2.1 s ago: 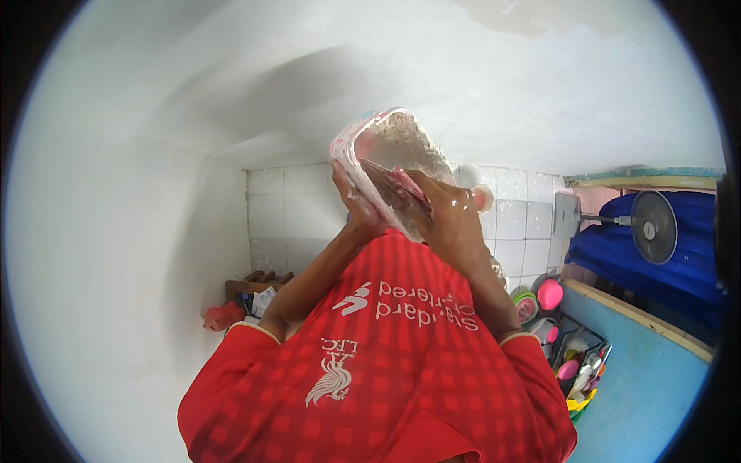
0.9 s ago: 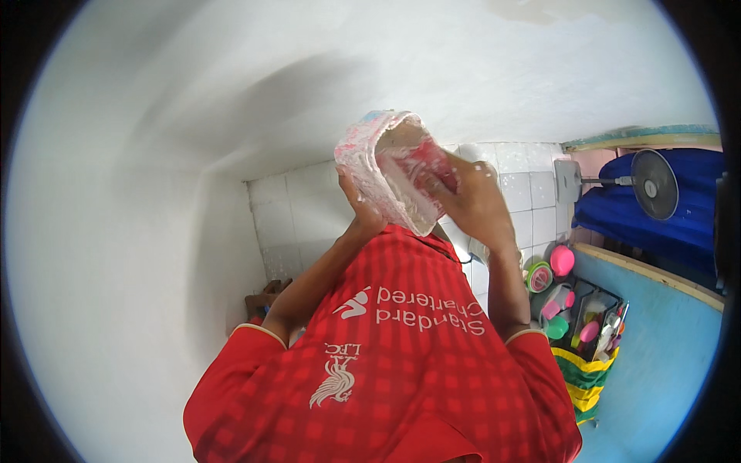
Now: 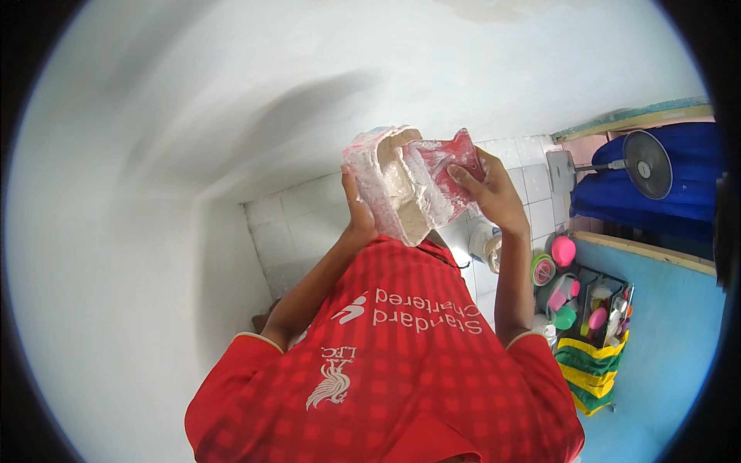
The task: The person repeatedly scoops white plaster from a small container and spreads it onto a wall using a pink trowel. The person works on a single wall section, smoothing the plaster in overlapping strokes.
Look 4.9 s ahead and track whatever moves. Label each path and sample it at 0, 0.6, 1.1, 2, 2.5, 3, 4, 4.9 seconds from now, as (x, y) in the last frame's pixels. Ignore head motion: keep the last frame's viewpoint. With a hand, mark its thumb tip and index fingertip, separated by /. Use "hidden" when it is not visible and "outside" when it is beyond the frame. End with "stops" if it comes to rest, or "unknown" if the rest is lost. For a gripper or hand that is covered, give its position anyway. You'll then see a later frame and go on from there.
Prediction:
white rectangular plaster container: (391, 185) (385, 185) (356, 196) (355, 206) (351, 227) (352, 223) (346, 201) (355, 200)
pink plastic trowel: (443, 171) (426, 181) (447, 162) (449, 133) (403, 115) (401, 142) (471, 93) (446, 132)
left hand: (339, 162)/(383, 143) (338, 161)/(382, 145) (312, 179)/(344, 157) (317, 204)/(340, 180) (321, 231)/(340, 208) (322, 231)/(343, 206) (311, 203)/(337, 181) (321, 193)/(353, 176)
right hand: (446, 171)/(445, 155) (437, 175)/(430, 159) (456, 170)/(452, 158) (442, 141)/(447, 126) (404, 130)/(389, 119) (407, 158)/(395, 146) (468, 104)/(472, 88) (452, 143)/(450, 132)

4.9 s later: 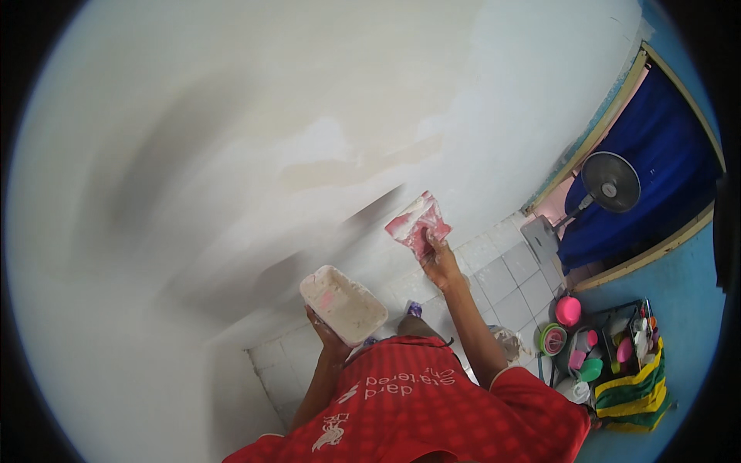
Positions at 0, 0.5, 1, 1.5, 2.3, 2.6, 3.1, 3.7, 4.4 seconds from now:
white rectangular plaster container: (343, 306) (347, 298) (351, 305) (352, 293) (340, 307) (350, 297) stops
pink plastic trowel: (419, 223) (465, 171) (438, 160) (465, 165) (398, 174) (432, 211) (468, 138) (461, 174) (424, 190)
left hand: (308, 301)/(338, 282) (311, 296)/(343, 276) (314, 302)/(346, 281) (315, 288)/(349, 271) (306, 302)/(340, 284) (321, 294)/(347, 274) (314, 289)/(348, 272) (309, 291)/(343, 272) (319, 286)/(347, 268)
right hand: (427, 232)/(424, 222) (464, 177)/(461, 160) (435, 178)/(426, 163) (465, 183)/(463, 161) (412, 191)/(413, 170) (445, 216)/(436, 209) (469, 150)/(465, 129) (464, 185)/(462, 170) (432, 197)/(426, 192)

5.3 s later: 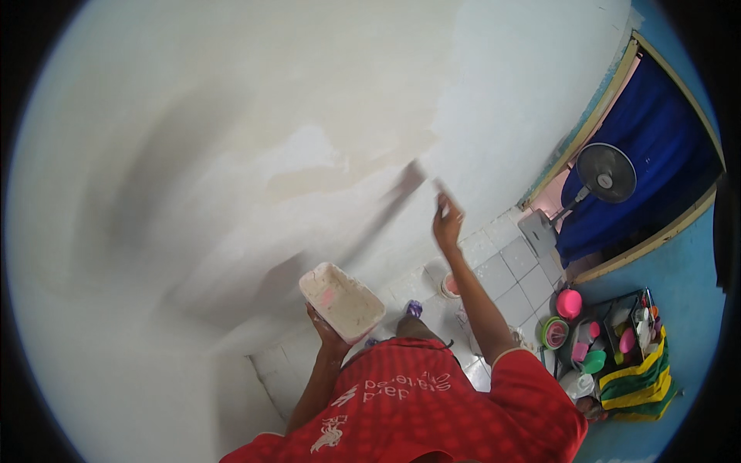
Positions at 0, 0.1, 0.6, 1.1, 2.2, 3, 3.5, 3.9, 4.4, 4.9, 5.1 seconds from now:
pink plastic trowel: (439, 189) (475, 156) (383, 227) (408, 183) (429, 170) (438, 183) (384, 217) (423, 203) (397, 191) (485, 139) (409, 154)
left hand: (311, 297)/(341, 280) (313, 299)/(342, 281) (349, 309)/(337, 280) (303, 302)/(335, 281) (307, 297)/(338, 278) (302, 301)/(332, 276) (306, 301)/(338, 275) (331, 301)/(336, 276) (300, 295)/(332, 273) stops
right hand: (440, 197)/(437, 182) (474, 163)/(475, 152) (397, 235)/(390, 222) (409, 196)/(400, 178) (433, 183)/(431, 176) (441, 192)/(438, 186) (398, 230)/(384, 216) (429, 210)/(424, 204) (398, 203)/(391, 183) (483, 150)/(482, 142) (415, 179)/(412, 154)

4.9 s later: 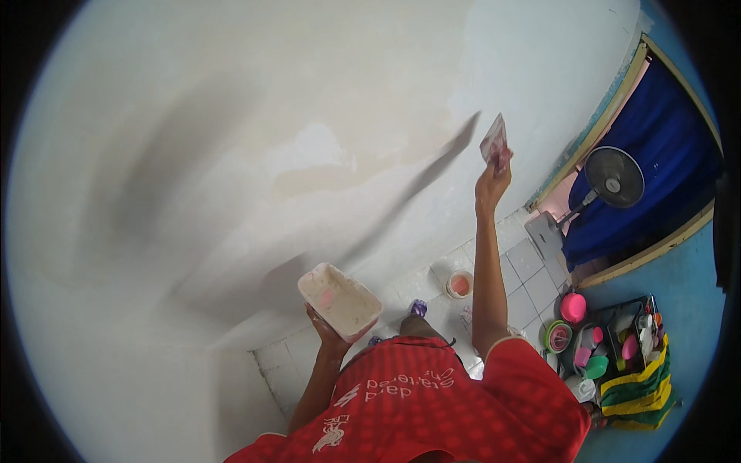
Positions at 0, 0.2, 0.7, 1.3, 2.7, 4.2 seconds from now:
pink plastic trowel: (494, 142) (416, 157) (438, 189) (421, 238) (392, 229) (414, 227)
right hand: (492, 154)/(491, 145) (423, 183)/(420, 157) (439, 199)/(437, 188) (420, 242)/(417, 229) (404, 238)/(397, 220) (410, 233)/(409, 216)

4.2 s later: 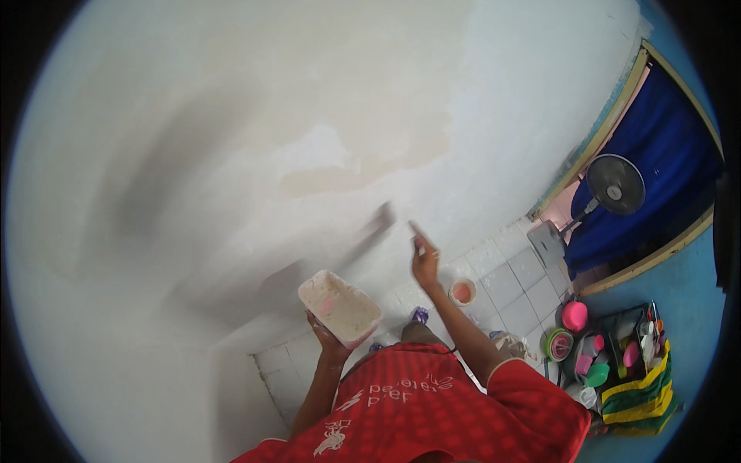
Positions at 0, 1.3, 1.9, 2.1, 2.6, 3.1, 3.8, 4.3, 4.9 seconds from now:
white rectangular plaster container: (340, 309) (340, 312) (338, 310) (344, 310) (349, 310) (350, 320) (347, 322) (364, 334) (410, 297)
pink plastic trowel: (417, 235) (456, 181) (380, 236) (450, 197) (355, 247) (401, 176) (487, 173) (382, 272) (441, 291)
left hand: (309, 306)/(338, 287) (307, 308)/(339, 290) (343, 311)/(340, 288) (311, 307)/(342, 287) (322, 312)/(347, 289) (323, 311)/(349, 296) (318, 315)/(347, 299) (327, 329)/(351, 307) (365, 312)/(387, 270)
right hand: (413, 241)/(412, 224) (463, 184)/(458, 182) (392, 245)/(386, 226) (447, 208)/(450, 194) (366, 258)/(354, 245) (396, 192)/(405, 165) (488, 181)/(490, 169) (397, 273)/(384, 272) (448, 300)/(441, 283)

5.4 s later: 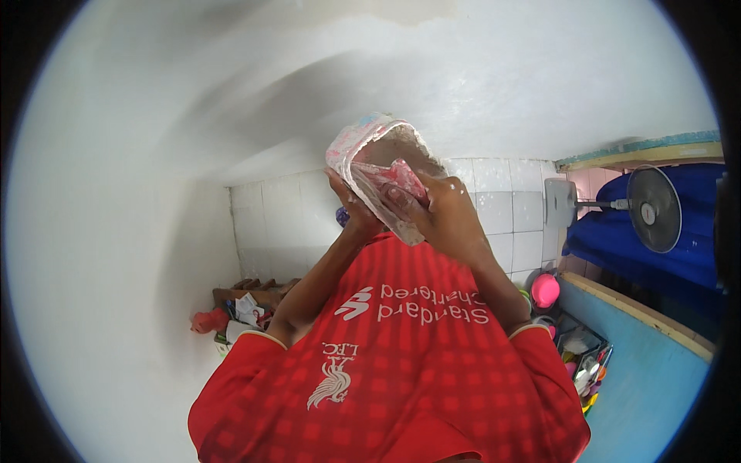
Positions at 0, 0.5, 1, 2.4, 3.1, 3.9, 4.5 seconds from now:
white rectangular plaster container: (382, 171) (401, 165) (401, 179) (404, 167) (403, 157) (388, 168) (392, 169)
pink plastic trowel: (391, 185) (420, 193) (484, 146) hidden hidden hidden hidden
left hand: (321, 170)/(372, 142) (339, 179)/(370, 142) (352, 171)/(386, 142) (350, 151)/(394, 127) (347, 146)/(391, 121) (334, 163)/(376, 134) (336, 159)/(381, 131)
right hand: (396, 192)/(398, 174) (426, 202)/(423, 177) (494, 154)/(488, 145) unknown

